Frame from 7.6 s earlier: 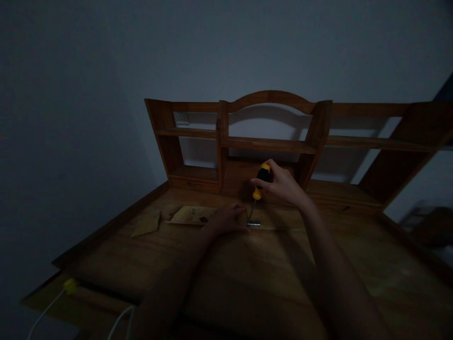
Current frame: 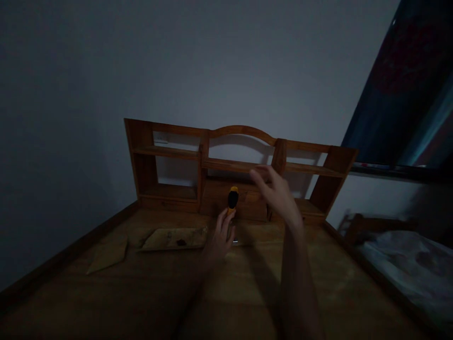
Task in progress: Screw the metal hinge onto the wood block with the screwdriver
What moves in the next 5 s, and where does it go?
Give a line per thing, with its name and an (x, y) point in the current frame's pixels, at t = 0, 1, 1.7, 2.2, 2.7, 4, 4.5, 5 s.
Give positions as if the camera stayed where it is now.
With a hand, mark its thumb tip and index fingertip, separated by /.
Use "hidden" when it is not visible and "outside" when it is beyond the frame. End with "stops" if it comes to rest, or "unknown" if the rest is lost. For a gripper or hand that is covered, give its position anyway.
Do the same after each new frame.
right hand: (253, 175)/(253, 170) (227, 198)/(227, 191) (227, 199)/(222, 188) (226, 199)/(226, 189) (228, 201)/(225, 190) (230, 199)/(230, 192) stops

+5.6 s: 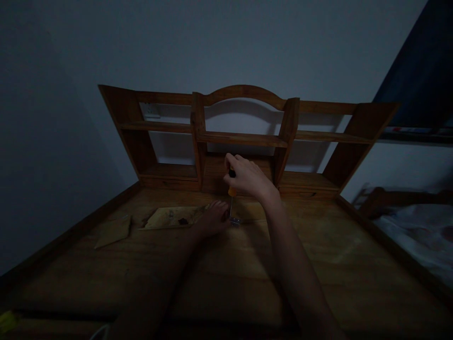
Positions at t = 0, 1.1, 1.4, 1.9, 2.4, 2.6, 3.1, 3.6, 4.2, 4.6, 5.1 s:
left hand: (229, 219)/(228, 217) (229, 219)/(232, 218) (229, 219)/(232, 218) (229, 219)/(232, 218) (230, 220)/(232, 218) (230, 219)/(232, 218) (231, 219)/(232, 218) (231, 219)/(231, 218) (231, 216)/(231, 216) (231, 214)/(231, 214) (230, 210)/(230, 211)
right hand: (227, 177)/(228, 169) (227, 178)/(227, 169) (228, 179)/(228, 170) (226, 176)/(228, 167) (227, 178)/(227, 169) (226, 176)/(226, 169) (227, 176)/(227, 167) (228, 174)/(228, 170) (229, 172)/(229, 168) (231, 168)/(231, 165) (233, 167)/(232, 163)

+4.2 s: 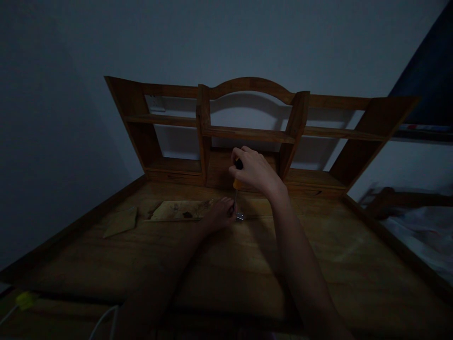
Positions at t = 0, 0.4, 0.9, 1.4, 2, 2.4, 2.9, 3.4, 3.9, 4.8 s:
small metal hinge: (239, 216) (238, 216) (238, 212) (237, 213) (236, 211) stops
left hand: (235, 211)/(235, 212) (235, 209)/(235, 209) (234, 205)/(234, 206) (235, 208)/(234, 207) (233, 210)/(234, 207) (234, 204)/(235, 202) (233, 202)/(234, 201) (232, 203)/(233, 204) (232, 203)/(232, 205) (231, 206)/(232, 207)

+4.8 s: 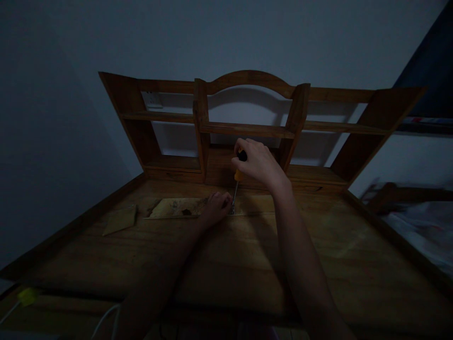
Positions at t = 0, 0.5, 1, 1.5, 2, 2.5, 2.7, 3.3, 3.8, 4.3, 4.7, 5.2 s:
yellow and black screwdriver: (239, 174) (238, 174) (238, 174) (240, 167) (241, 165) (243, 164) (247, 162) (244, 165) stops
right hand: (237, 158)/(237, 154) (237, 158)/(237, 154) (237, 158)/(236, 154) (242, 152)/(239, 147) (245, 149)/(241, 144) (248, 148)/(243, 143) (251, 146)/(247, 140) (247, 149)/(244, 144) stops

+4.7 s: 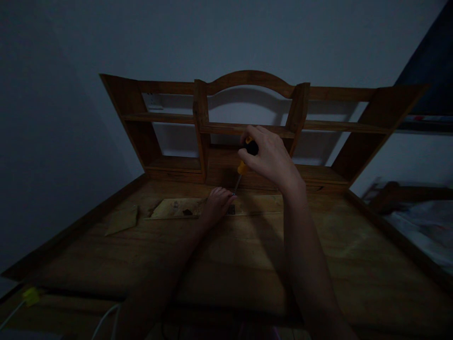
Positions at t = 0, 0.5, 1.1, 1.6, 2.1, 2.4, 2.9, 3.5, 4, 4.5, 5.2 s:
yellow and black screwdriver: (243, 165) (243, 165) (242, 167) (243, 167) (243, 167) (243, 167) (246, 166) (252, 159) (273, 151) stops
right hand: (246, 150)/(242, 145) (245, 150)/(242, 145) (245, 150)/(241, 145) (246, 150)/(243, 144) (246, 151)/(243, 145) (244, 153)/(242, 147) (249, 149)/(247, 142) (255, 144)/(254, 130) (279, 132)/(282, 112) stops

